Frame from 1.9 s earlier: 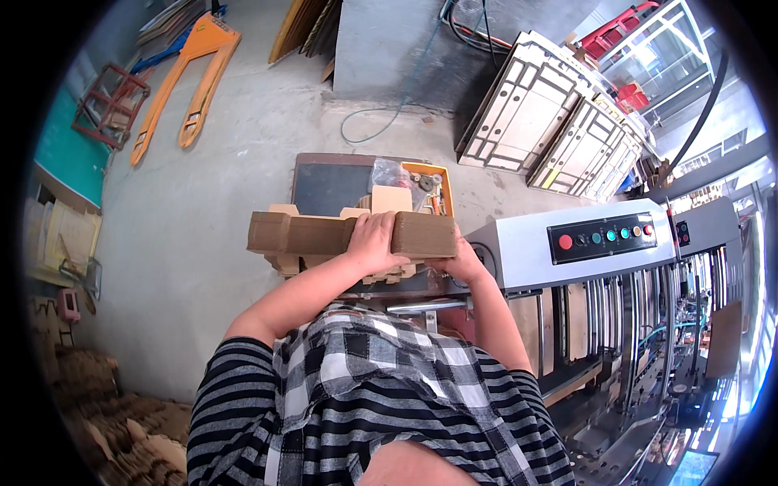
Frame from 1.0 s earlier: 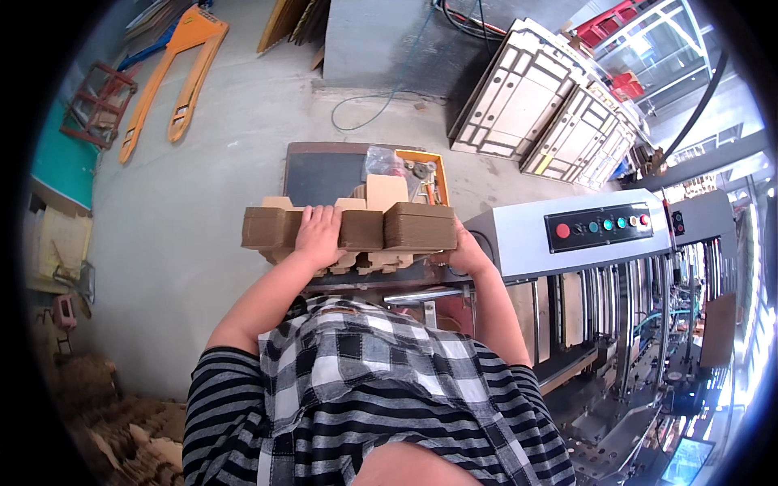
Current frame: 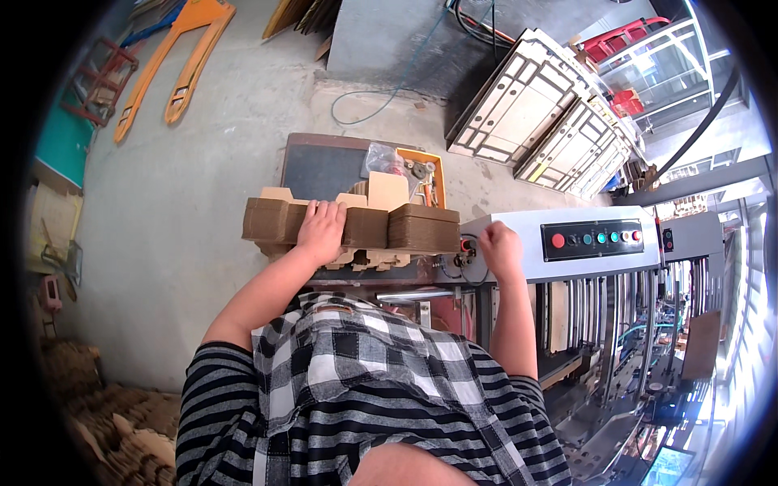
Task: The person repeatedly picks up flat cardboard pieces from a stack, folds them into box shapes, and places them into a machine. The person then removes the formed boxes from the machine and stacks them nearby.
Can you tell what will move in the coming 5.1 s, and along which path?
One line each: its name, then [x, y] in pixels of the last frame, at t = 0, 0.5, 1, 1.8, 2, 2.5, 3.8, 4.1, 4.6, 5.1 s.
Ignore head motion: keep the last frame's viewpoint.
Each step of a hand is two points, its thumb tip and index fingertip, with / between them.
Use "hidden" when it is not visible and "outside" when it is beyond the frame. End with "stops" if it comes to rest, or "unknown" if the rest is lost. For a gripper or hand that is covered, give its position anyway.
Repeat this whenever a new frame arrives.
stack of flat brown cardboard blanks: [355, 226] [354, 228] [356, 226] [380, 235] [413, 204] [547, 356] outside outside [550, 468] [549, 463]
left hand: [342, 245]/[342, 205] [345, 244]/[343, 205] [348, 239]/[348, 207] [381, 265]/[391, 218] [410, 293]/[426, 279] [409, 327]/[428, 327] [472, 416]/[485, 413] [465, 412]/[477, 405] [457, 409]/[469, 402] [448, 401]/[459, 393]
right hand: [480, 235]/[484, 238] [404, 313]/[402, 297] [375, 234]/[378, 202] [394, 253]/[400, 220] [429, 244]/[455, 216] [516, 376]/[526, 361] outside outside [555, 473]/[550, 470] [552, 466]/[534, 462]

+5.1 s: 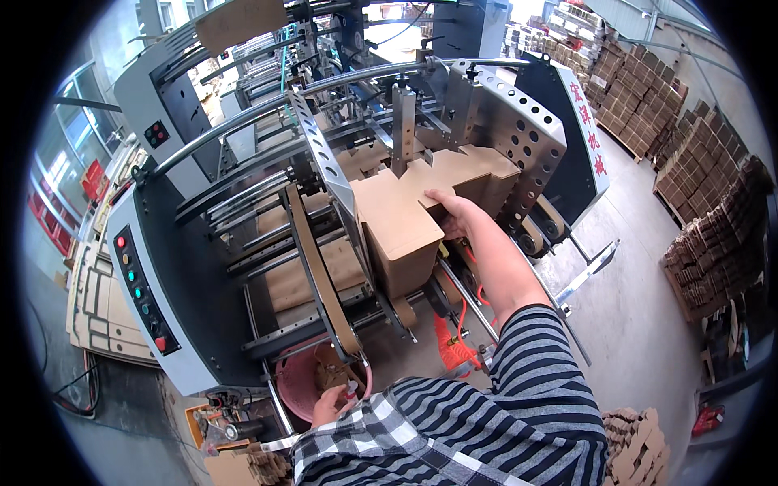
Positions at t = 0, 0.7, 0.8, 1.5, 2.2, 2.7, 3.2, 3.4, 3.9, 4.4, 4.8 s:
left hand: [353, 403]/[343, 387] [353, 405]/[346, 389] [353, 406]/[345, 391] [355, 405]/[347, 390] [355, 405]/[348, 393] [355, 404]/[349, 392] [355, 404]/[350, 390] [354, 406]/[347, 394] [357, 405]/[350, 393] [361, 406]/[352, 395] [372, 433]/[361, 422]
right hand: [424, 192]/[429, 214] [453, 203]/[456, 220] [488, 212]/[491, 218] [491, 203]/[494, 206] [502, 197]/[503, 194] [447, 216]/[449, 216] [444, 219]/[445, 219] [494, 209]/[495, 205] [507, 196]/[506, 193] [388, 345]/[367, 335] [353, 417]/[345, 413]

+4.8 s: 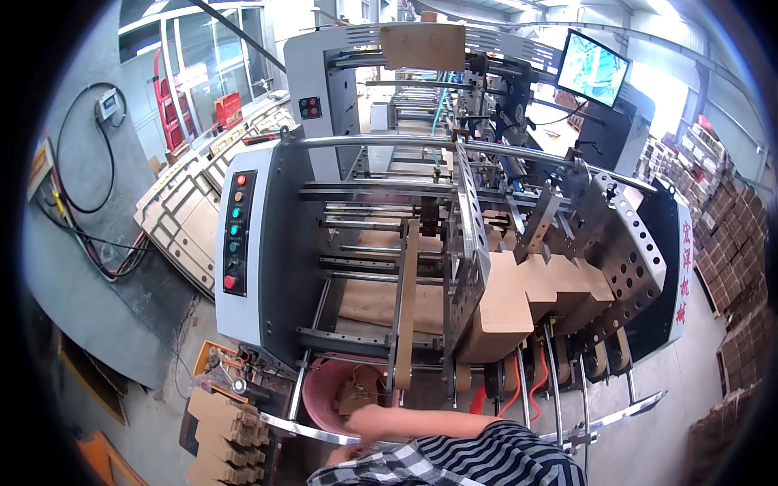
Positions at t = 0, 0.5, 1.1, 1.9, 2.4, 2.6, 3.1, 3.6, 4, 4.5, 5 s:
left hand: [366, 461]/[362, 448] [340, 473]/[339, 464] outside outside outside outside outside outside outside outside outside
right hand: [363, 440]/[358, 433] [396, 440]/[399, 434] [426, 439]/[430, 429] [433, 426]/[441, 418] [438, 426]/[442, 418] [444, 420]/[447, 410] [344, 452]/[345, 446] [229, 475]/[224, 473] [232, 474]/[232, 472] [252, 414]/[250, 408] [270, 378]/[273, 369]

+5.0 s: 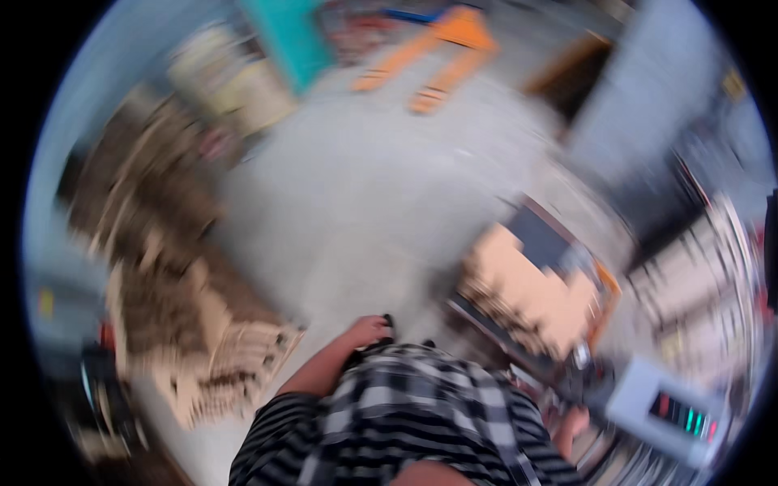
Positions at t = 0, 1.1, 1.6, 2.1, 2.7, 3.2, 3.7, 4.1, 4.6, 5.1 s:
left hand: [383, 335]/[381, 325] [285, 311]/[283, 314] [295, 355]/[296, 362] [215, 226]/[214, 230] [165, 146]/[162, 146] [157, 138]/[151, 139] [156, 143]/[149, 149] [157, 141]/[149, 147] [156, 142]/[148, 147] [148, 143]/[142, 148]
right hand: [575, 397]/[579, 400] [322, 247]/[331, 245] [322, 211]/[330, 210] [239, 181]/[243, 181] [263, 150]/[267, 150] [259, 126]/[263, 125] [144, 95]/[143, 93] [122, 110]/[119, 105] [120, 108]/[121, 107] [122, 85]/[121, 87]

